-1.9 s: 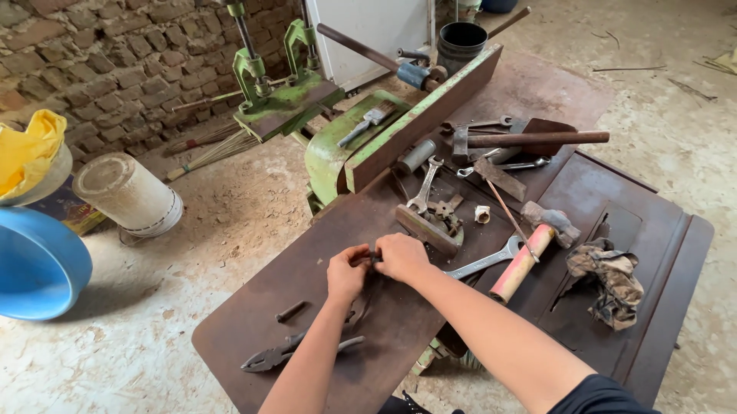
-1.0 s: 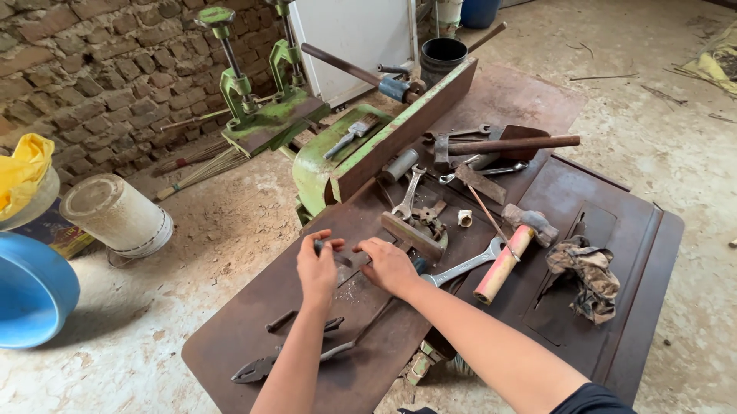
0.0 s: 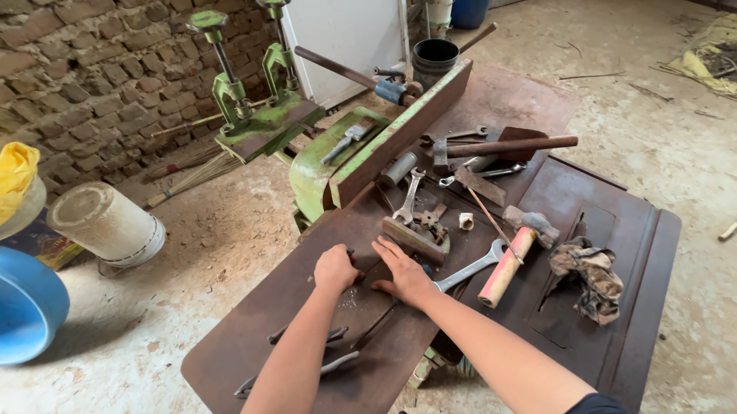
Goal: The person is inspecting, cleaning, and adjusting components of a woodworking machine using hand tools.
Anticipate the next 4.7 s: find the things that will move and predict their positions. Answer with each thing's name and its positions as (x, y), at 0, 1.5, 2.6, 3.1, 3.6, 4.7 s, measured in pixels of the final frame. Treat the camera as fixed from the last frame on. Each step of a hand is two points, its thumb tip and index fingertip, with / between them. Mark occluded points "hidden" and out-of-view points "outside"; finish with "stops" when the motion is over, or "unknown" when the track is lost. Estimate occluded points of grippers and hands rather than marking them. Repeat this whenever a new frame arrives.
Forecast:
bunch of narrow metal blades and cutter bits: (352, 260) (350, 265) (351, 258) (354, 256) (350, 243) (364, 230)
left hand: (363, 278)/(349, 264) (348, 270)/(347, 266) (367, 260)/(354, 249) (369, 255)/(357, 238) (345, 238)/(350, 230) (361, 225)/(364, 229)
right hand: (374, 289)/(375, 245) (369, 279)/(386, 223) (358, 240)/(359, 228) (353, 243)/(355, 228) (364, 249)/(357, 219) (370, 232)/(377, 225)

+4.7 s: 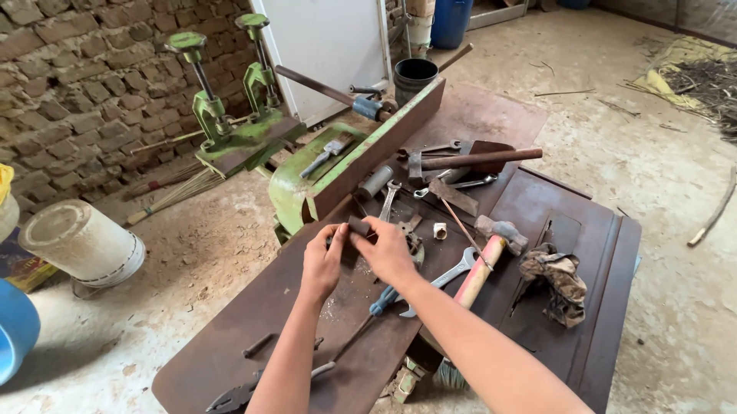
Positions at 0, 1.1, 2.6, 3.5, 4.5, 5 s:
bunch of narrow metal blades and cutter bits: (346, 233) (361, 246) (395, 238) (397, 233) stops
small white electrical plug: (440, 231) (440, 231) hidden (443, 195) (426, 192) (425, 196)
left hand: (342, 228)/(346, 233) (355, 215)/(358, 229) (393, 224)/(399, 220) (398, 222)/(401, 217) (385, 204)/(403, 204) (386, 207)/(403, 208)
right hand: (351, 234)/(358, 228) (352, 239)/(351, 234) (432, 225)/(426, 218) (422, 215)/(421, 198) (401, 212)/(392, 188) (405, 216)/(404, 206)

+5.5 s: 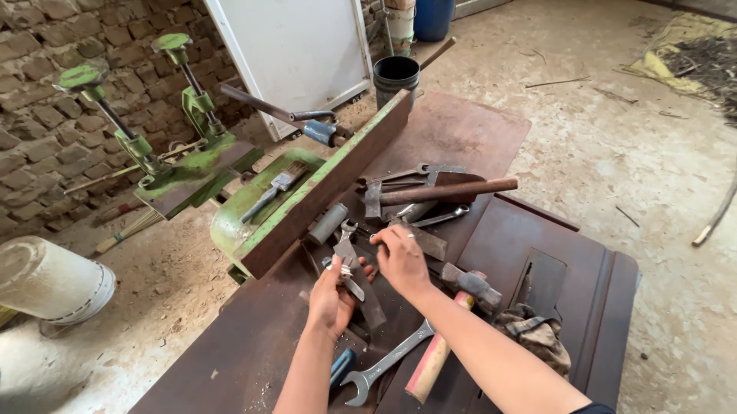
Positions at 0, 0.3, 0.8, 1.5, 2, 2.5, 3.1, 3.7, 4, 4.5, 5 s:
bunch of narrow metal blades and cutter bits: (356, 283) (356, 281) (359, 283) (355, 283) (349, 277) (348, 276) (346, 283) (350, 273) (342, 260) (338, 258) (309, 250)
wide rusty metal plate: (425, 240) (425, 242) (380, 214) (362, 241) (361, 246) (372, 235) (349, 256) (357, 248) (353, 247) (348, 250) (313, 245)
small white electrical plug: (344, 271) (348, 271) (352, 271) (342, 273) (336, 273) (329, 266) (329, 269) (334, 270) (340, 264) (346, 279) (318, 265)
left hand: (334, 257)/(351, 259) (338, 257)/(357, 258) (340, 259)/(354, 257) (325, 256)/(351, 258) (351, 260)/(346, 253) (311, 250)/(348, 247) (314, 254)/(340, 254) (321, 251)/(348, 251) (328, 248)/(362, 247) (347, 262)/(346, 248) (318, 241)/(323, 246)
right hand: (381, 248)/(376, 241) (397, 252)/(391, 223) (388, 215)/(382, 199) (376, 253)/(376, 228) (375, 261)/(377, 250) (381, 242)/(377, 238) (355, 270)/(363, 256) (364, 257)/(368, 248) (350, 279)/(359, 248) (359, 268)/(350, 245) (341, 249)/(333, 241)

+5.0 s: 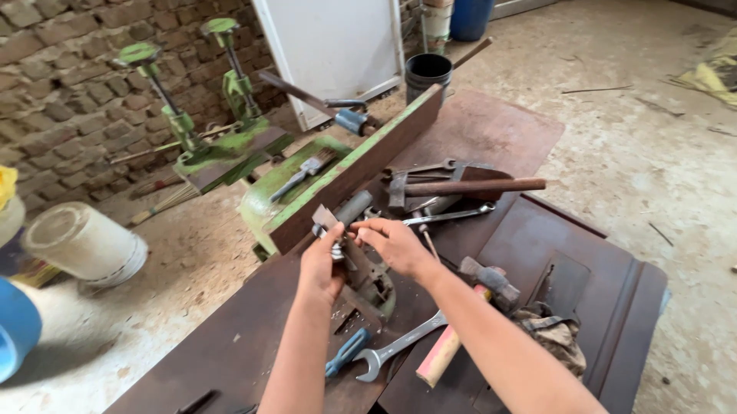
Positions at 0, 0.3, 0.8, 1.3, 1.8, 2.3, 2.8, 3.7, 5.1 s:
bunch of narrow metal blades and cutter bits: (329, 236) (311, 266) (316, 273) (325, 269) (323, 271) (324, 269) (320, 267) (271, 287) (240, 304)
wide rusty metal plate: (335, 229) (321, 281) (329, 290) (339, 294) (336, 289) (338, 291) (338, 290) (289, 297) (263, 317)
small white electrical plug: (337, 251) (308, 275) (316, 287) (326, 285) (322, 283) (326, 287) (328, 284) (279, 299) (249, 317)
small rusty bolt: hidden hidden hidden hidden (358, 257) (350, 259) (353, 256) hidden (272, 272)
left hand: (338, 228)/(343, 233) (308, 239)/(317, 250) (318, 254)/(326, 264) (328, 252)/(334, 263) (323, 251)/(330, 262) (336, 258)/(340, 259) (338, 257)/(332, 253) (284, 269)/(280, 267) (246, 286)/(249, 281)
right hand: (361, 236)/(354, 229) (340, 263)/(337, 253) (374, 277)/(365, 269) (369, 278)/(366, 273) (361, 252)/(359, 255) (360, 262)/(347, 252) (363, 266)/(348, 241) (320, 244)/(322, 239) (275, 254)/(265, 257)

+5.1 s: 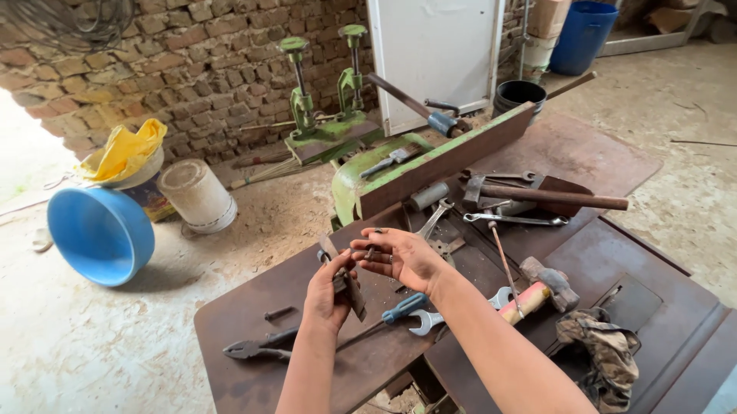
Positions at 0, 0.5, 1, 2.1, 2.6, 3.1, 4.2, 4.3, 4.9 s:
bunch of narrow metal blades and cutter bits: (334, 268) (315, 283) (311, 291) (300, 280) (293, 277) (268, 292) (266, 289) (266, 291) (279, 288)
wide rusty metal plate: (350, 285) (333, 288) (324, 295) (323, 300) (311, 296) (284, 303) (284, 299) (283, 301) (299, 311)
small white electrical plug: (339, 282) (315, 296) (309, 300) (305, 300) (299, 300) (273, 313) (274, 310) (273, 313) (284, 311)
long dark bolt: (279, 313) (279, 313) (279, 313) (279, 313) (279, 313) (279, 313) (280, 265) (269, 250) (229, 256)
small rusty bolt: (371, 247) (354, 250) (314, 267) hidden hidden hidden hidden hidden hidden
left hand: (344, 255)/(344, 252) (319, 266)/(329, 259) (314, 273)/(323, 272) (290, 267)/(306, 268) (288, 268)/(311, 268) (260, 267)/(283, 274) (261, 267)/(287, 278) (261, 266)/(289, 278) (270, 267)/(289, 267)
right hand: (378, 232)/(367, 233) (359, 242)/(346, 236) (318, 269)/(317, 257) (292, 285)/(294, 276) (287, 260)/(289, 244) (295, 270)/(297, 265) (305, 276)/(312, 264) (294, 263)/(303, 254) (258, 271)/(271, 256)

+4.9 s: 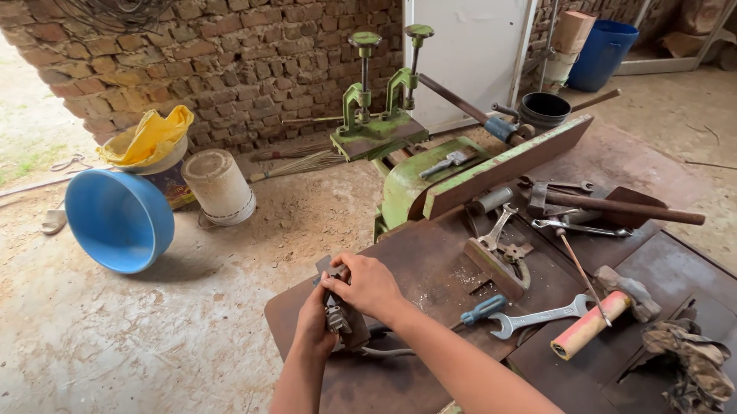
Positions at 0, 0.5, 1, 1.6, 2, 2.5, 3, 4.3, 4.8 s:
bunch of narrow metal blades and cutter bits: (332, 297) (330, 261) (359, 255) (417, 239) (439, 253) (337, 297) (320, 321) (463, 395) outside
wide rusty metal plate: (352, 320) (357, 278) (387, 273) (443, 253) (462, 246) (368, 280) (337, 306) (496, 382) outside
small white electrical plug: (336, 320) (349, 289) (383, 285) (438, 274) (442, 283) (424, 365) hidden hidden hidden
long dark bolt: (337, 273) (334, 251) hidden hidden hidden hidden (299, 333) (445, 407) outside
left hand: (323, 276)/(339, 276) (350, 247)/(345, 248) (375, 244)/(373, 245) (429, 242)/(431, 243) (431, 247)/(435, 231) (330, 289)/(338, 269) (313, 305)/(310, 297) (463, 373)/(455, 347) outside
right hand: (325, 282)/(333, 267) (377, 233)/(353, 261) (394, 239)/(373, 259) (454, 235)/(429, 241) (463, 261)/(445, 235) (373, 265)/(352, 271) (333, 296)/(319, 301) (503, 357)/(474, 349) outside

